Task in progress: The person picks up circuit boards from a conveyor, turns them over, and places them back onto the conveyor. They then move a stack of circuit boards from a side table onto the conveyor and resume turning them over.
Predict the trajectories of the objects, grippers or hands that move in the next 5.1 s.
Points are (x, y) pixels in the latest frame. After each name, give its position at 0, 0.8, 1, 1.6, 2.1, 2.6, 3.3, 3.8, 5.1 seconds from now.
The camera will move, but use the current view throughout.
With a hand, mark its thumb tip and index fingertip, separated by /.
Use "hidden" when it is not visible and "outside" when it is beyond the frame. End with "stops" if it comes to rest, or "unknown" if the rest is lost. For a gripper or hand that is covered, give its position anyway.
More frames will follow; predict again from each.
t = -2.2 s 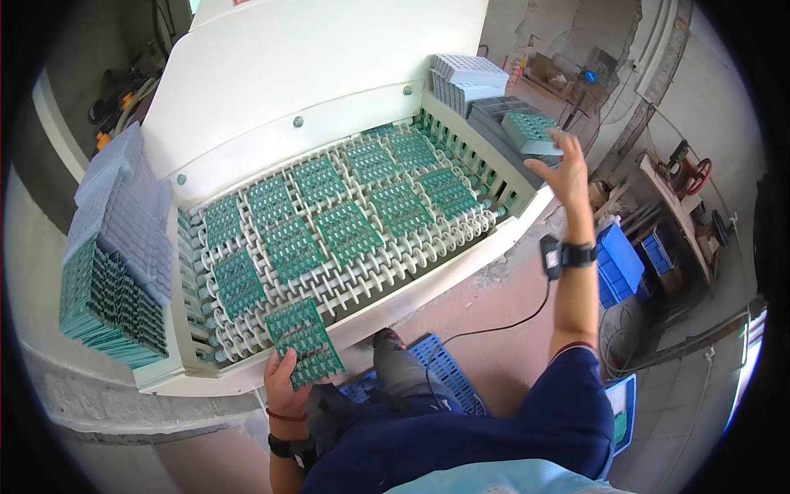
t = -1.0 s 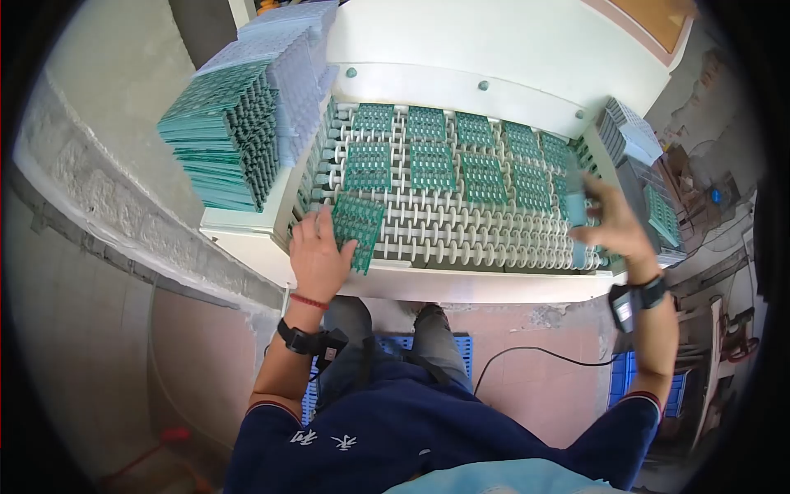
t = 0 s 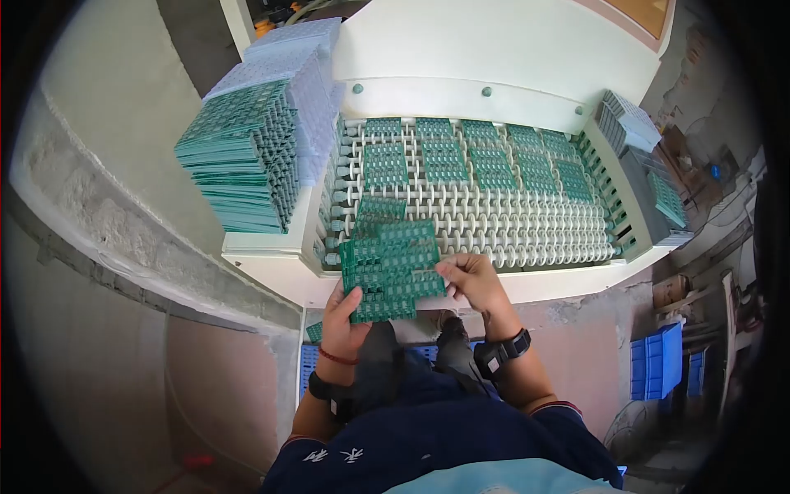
stack of green circuit boards: (377, 282) (398, 275) (400, 281) (413, 285) (394, 293) (364, 305) (371, 283) (372, 284) (406, 299)
green circuit board: (410, 259) (439, 135) stops
green circuit board: hidden (481, 218) (495, 194) stops
green circuit board: hidden hidden (530, 202) (527, 146) stops
green circuit board: hidden hidden hidden hidden hidden (420, 236) (402, 175) stops
green circuit board: hidden hidden hidden hidden hidden hidden (412, 261) (450, 183) (450, 183)
green circuit board: hidden hidden hidden hidden hidden hidden hidden (508, 234) (501, 193)
left hand: (358, 290)/(364, 267) (387, 288)/(388, 263) (378, 291)/(390, 265) (395, 298)/(400, 273) (383, 306)/(381, 280) (338, 321)/(354, 290) (378, 296)/(372, 268) (370, 299)/(364, 273) (386, 317)/(398, 284)
right hand: (438, 264)/(438, 273) (499, 232)/(499, 239) (536, 218)/(539, 226) (571, 229)/(573, 227) (429, 310)/(430, 316) (452, 267)/(450, 274) (441, 265)/(442, 277) (529, 234)/(534, 241) (482, 282)/(477, 282)

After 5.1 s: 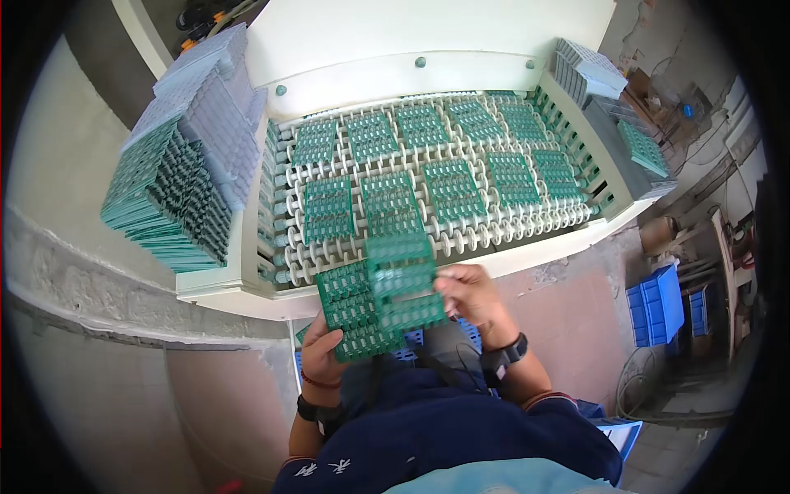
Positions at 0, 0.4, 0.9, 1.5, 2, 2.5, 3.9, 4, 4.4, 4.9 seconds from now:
stack of green circuit boards: (355, 311) (354, 307) (336, 319) (322, 317) (317, 306) (325, 307) (327, 310) (337, 301) (346, 292) hidden
green circuit board: hidden hidden (438, 234) (328, 154) stops
green circuit board: hidden hidden hidden hidden (411, 236) (434, 162) stops
green circuit board: hidden hidden hidden hidden hidden (507, 206) (491, 159) stops
left hand: (338, 334)/(347, 296) (336, 334)/(337, 296) (306, 344)/(320, 310) (308, 342)/(305, 308) (312, 320)/(307, 295) (321, 322)/(314, 296) (306, 329)/(316, 301) (315, 320)/(324, 294) (331, 310)/(334, 288) (321, 275)/(293, 252)
right hand: (437, 279)/(432, 278) (403, 311)/(400, 314) (460, 263)/(456, 268) (370, 283)/(372, 290) (435, 240)/(437, 248) (533, 204)/(539, 208) (379, 286)/(383, 270) (378, 305)/(381, 303) (386, 301)/(390, 305) (424, 260)/(428, 268)

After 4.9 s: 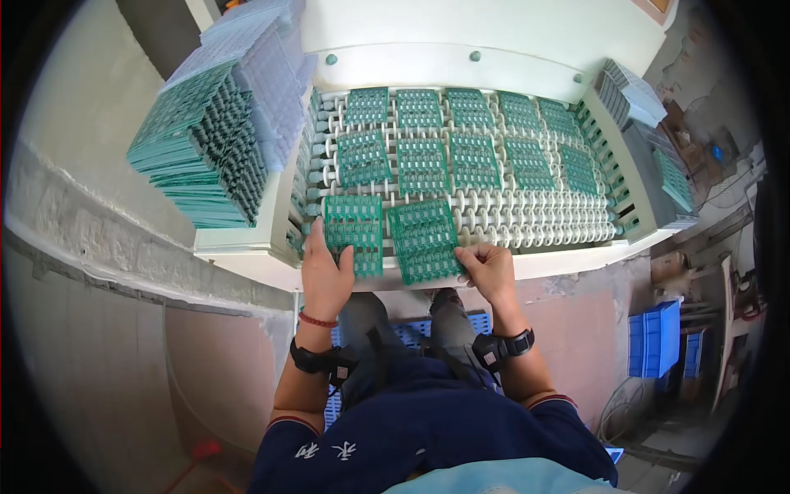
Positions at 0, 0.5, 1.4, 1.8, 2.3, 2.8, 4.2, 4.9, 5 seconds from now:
stack of dark green circuit boards: (674, 180) (674, 180) (674, 180) (671, 176) (532, 247) (463, 267) (387, 292) (351, 317) (350, 320)
green circuit board: (353, 235) (357, 229) (359, 137) stops
green circuit board: (426, 241) (420, 121) stops
green circuit board: hidden (539, 221) (520, 132) stops
dark green circuit board: hidden hidden hidden hidden hidden hidden hidden (366, 226) (367, 209)
left hand: (353, 250)/(327, 222) (358, 243)/(338, 223) (538, 271)/(549, 239) (547, 281)/(556, 260) (517, 257)/(511, 212) (446, 269)/(461, 251) (376, 307)/(369, 276) (343, 316)/(344, 299) (344, 319)/(345, 303)
right hand: (458, 250)/(459, 258) (561, 232)/(564, 236) (669, 228)/(688, 214) (670, 191)/(676, 177) (565, 247)/(557, 242) (504, 265)/(497, 269) (425, 295)/(428, 294) (394, 227)/(403, 231) (412, 223)/(418, 228)

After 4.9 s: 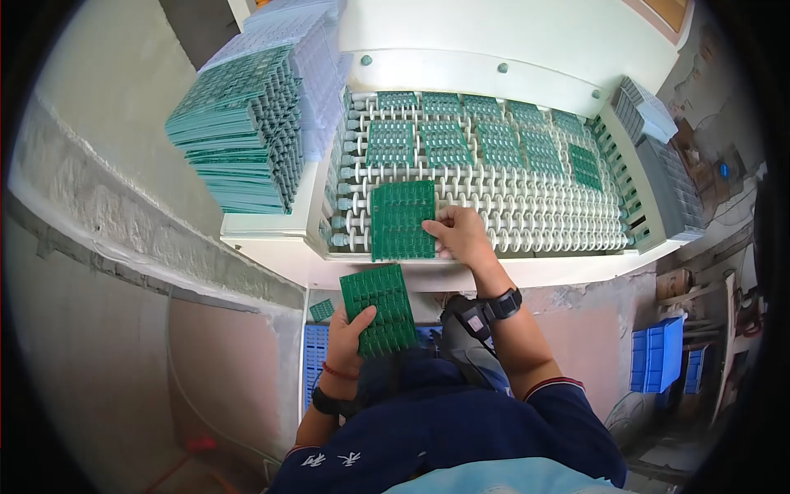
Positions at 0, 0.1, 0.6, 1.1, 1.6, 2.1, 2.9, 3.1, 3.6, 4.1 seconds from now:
stack of dark green circuit boards: (379, 310) (377, 313) (399, 310) (444, 300) (451, 299) (448, 299) (453, 298) (450, 295) (424, 297) (391, 333)
dark green circuit board: (402, 220) (415, 156) stops
dark green circuit board: hidden (426, 218) (481, 147) stops
dark green circuit board: hidden hidden (531, 206) (538, 199) (538, 187) (528, 181) (525, 152) stops
dark green circuit board: hidden hidden hidden hidden hidden hidden (605, 190) (608, 188) (604, 168) (604, 168)
left hand: (372, 309)/(373, 292) (372, 311)/(373, 296) (388, 309)/(393, 292) (422, 308)/(429, 283) (432, 308)/(434, 281) (430, 308)/(433, 283) (426, 316)/(440, 281) (430, 313)/(437, 279) (406, 316)/(409, 289) (365, 348)/(380, 316)
right hand: (427, 223)/(434, 228) (444, 221)/(449, 227) (550, 212)/(553, 214) (561, 235)/(562, 230) (511, 222)/(519, 213) (525, 207)/(535, 201) (614, 205)/(618, 205) (604, 209)/(611, 201) (461, 297)/(462, 303) (443, 232)/(440, 239)

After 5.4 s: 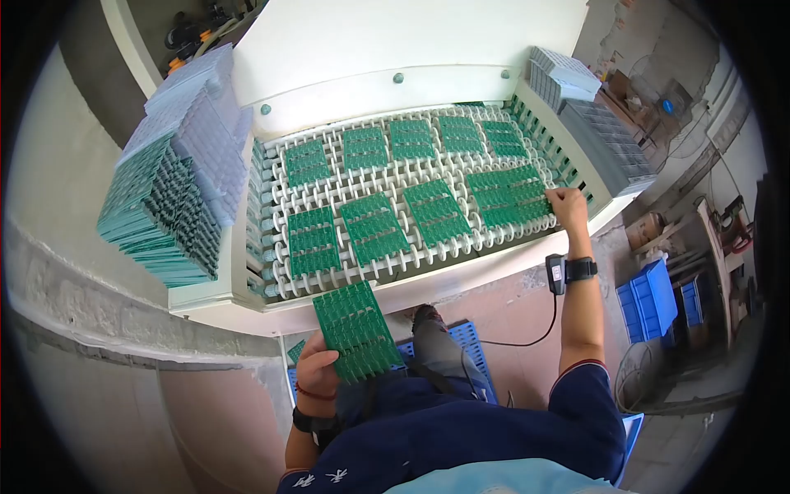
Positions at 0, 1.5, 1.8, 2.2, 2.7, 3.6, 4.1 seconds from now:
stack of dark green circuit boards: (357, 331) (357, 282) hidden hidden hidden hidden hidden
stack of green circuit boards: hidden hidden (138, 177) (138, 177) (138, 177) (139, 207) (335, 309)
dark green circuit board: (526, 191) (502, 168) stops
dark green circuit board: hidden (329, 290) (306, 195) stops
dark green circuit board: hidden (385, 274) (390, 258) (354, 169) stops
dark green circuit board: hidden hidden hidden (446, 236) (408, 159) stops
left hand: (334, 353)/(347, 320) (312, 328)/(329, 326) (301, 313)/(320, 314) (303, 312)/(328, 308) (220, 329)/(241, 313) (98, 239)/(131, 238) (318, 348)/(343, 335)
right hand: (547, 191)/(552, 194) (419, 288)/(415, 296) (432, 270)/(432, 279) (481, 249)/(479, 259) (407, 254)/(401, 226) (161, 265)/(161, 232) (387, 344)/(365, 332)

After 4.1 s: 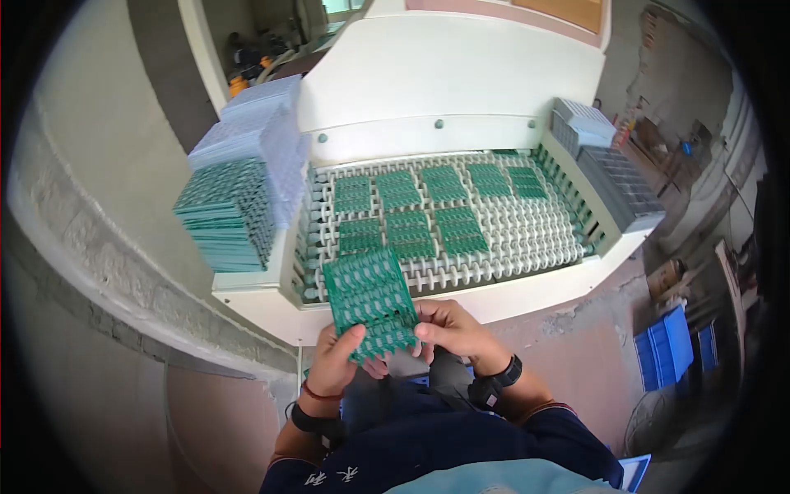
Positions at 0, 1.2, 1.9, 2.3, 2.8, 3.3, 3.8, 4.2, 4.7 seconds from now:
stack of green circuit boards: (372, 304) (402, 319) (400, 314) (407, 313) (373, 325) (371, 326) (368, 324) (344, 331) (356, 320)
green circuit board: hidden (505, 214) (484, 192) stops
green circuit board: hidden hidden (541, 208) (520, 197) stops
green circuit board: hidden hidden hidden hidden hidden hidden hidden (367, 255) (352, 246)
left hand: (355, 328)/(376, 325) (384, 328)/(393, 309) (383, 324)/(393, 305) (393, 326)/(396, 306) (367, 338)/(362, 317) (364, 338)/(355, 318) (358, 336)/(350, 316) (339, 345)/(336, 325) (353, 330)/(348, 311)
right hand: (414, 327)/(396, 322) (523, 227)/(532, 224) (557, 216)/(559, 221) (460, 299)/(458, 292) (401, 326)/(403, 325) (400, 325)/(403, 323) (405, 318)/(406, 318) (389, 249)/(390, 259) (390, 304)/(395, 311)

